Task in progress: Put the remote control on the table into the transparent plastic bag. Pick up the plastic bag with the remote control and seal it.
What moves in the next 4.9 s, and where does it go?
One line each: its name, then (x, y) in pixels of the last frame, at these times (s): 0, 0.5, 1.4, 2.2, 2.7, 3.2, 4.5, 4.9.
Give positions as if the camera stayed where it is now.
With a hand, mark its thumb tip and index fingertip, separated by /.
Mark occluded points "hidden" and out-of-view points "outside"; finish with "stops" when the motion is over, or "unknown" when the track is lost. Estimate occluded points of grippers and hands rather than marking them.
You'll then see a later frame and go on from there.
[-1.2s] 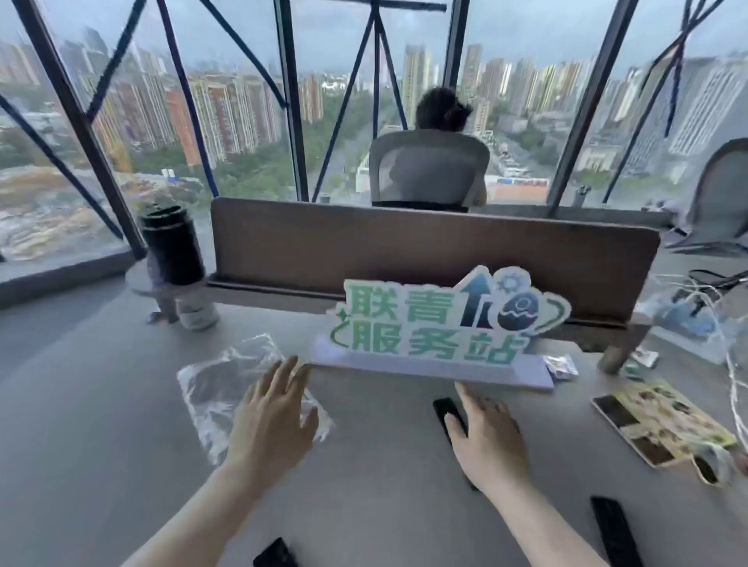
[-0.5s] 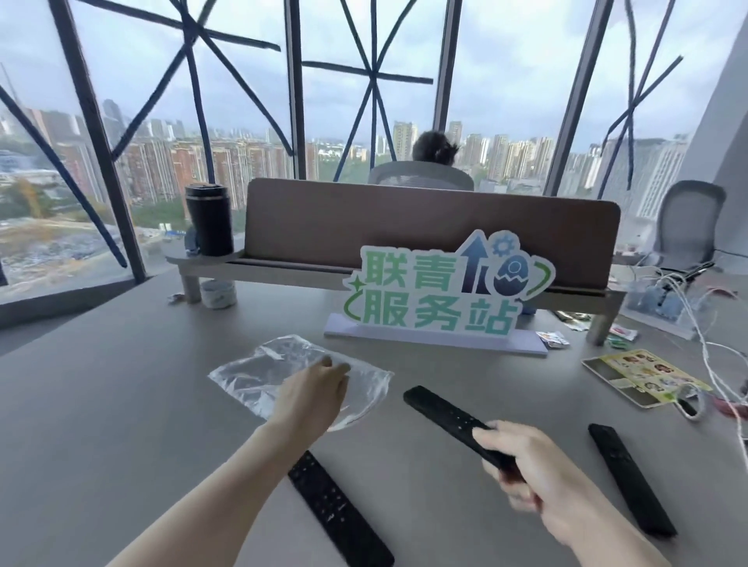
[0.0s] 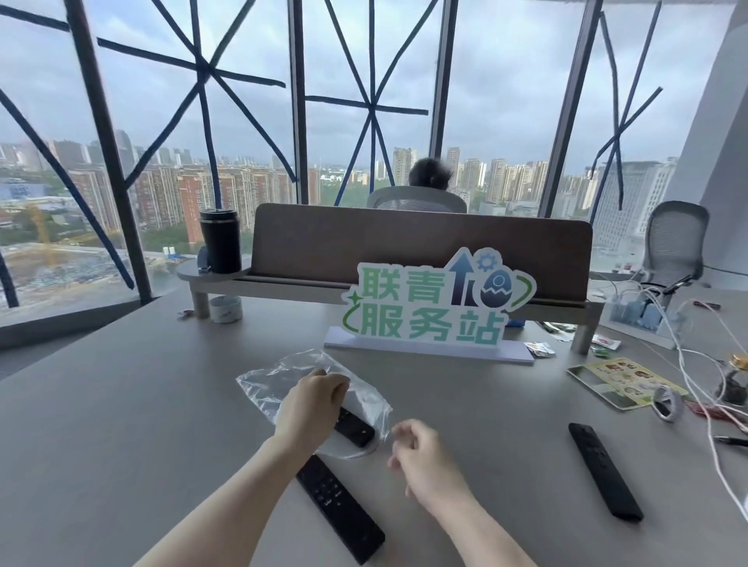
transparent plastic zip bag: (313, 397) (307, 405) (329, 426) (347, 436) (338, 442) (382, 389) (475, 447) (484, 448)
black remote control with round pad: (340, 509) (372, 492) hidden hidden hidden hidden hidden hidden
plain black remote control: (605, 471) (605, 471) (590, 459) (415, 454) hidden hidden hidden hidden
left hand: (340, 382)/(343, 396) (329, 390)/(335, 385) (377, 408)/(382, 412) (417, 414)/(421, 409) (383, 489)/(387, 471) (331, 320)/(327, 314) (433, 305)/(441, 314) (448, 311)/(446, 321)
right hand: (398, 441)/(387, 440) (384, 518)/(407, 538) (589, 467)/(603, 464) (438, 462)/(431, 476) (433, 436)/(433, 455) (469, 318)/(462, 315) (453, 315)/(464, 325) (452, 313)/(458, 321)

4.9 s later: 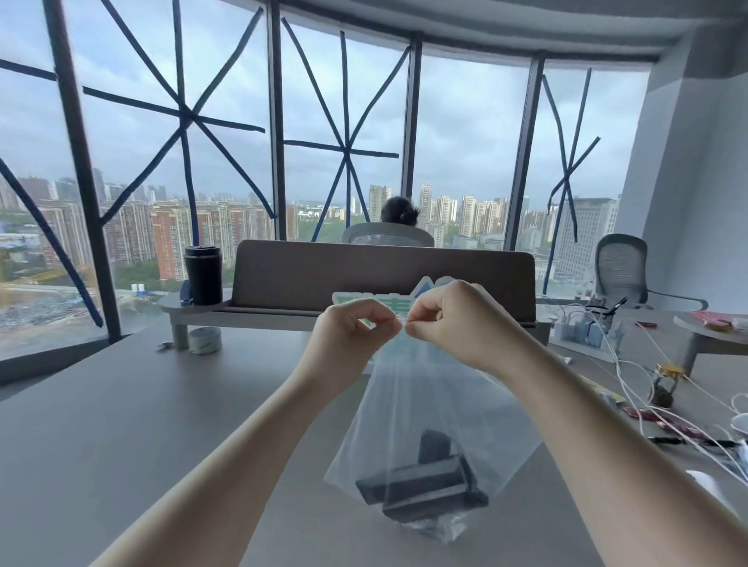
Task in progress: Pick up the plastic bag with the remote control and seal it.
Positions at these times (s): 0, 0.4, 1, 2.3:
transparent plastic zip bag: (427, 427) (424, 426) (407, 423) (313, 407)
left hand: (400, 323)/(398, 331) (394, 321)/(395, 329) (381, 318)/(384, 326) (259, 317)/(264, 317)
right hand: (403, 325)/(408, 332) (401, 321)/(401, 325) (401, 317)/(404, 327) (377, 318)/(401, 333)

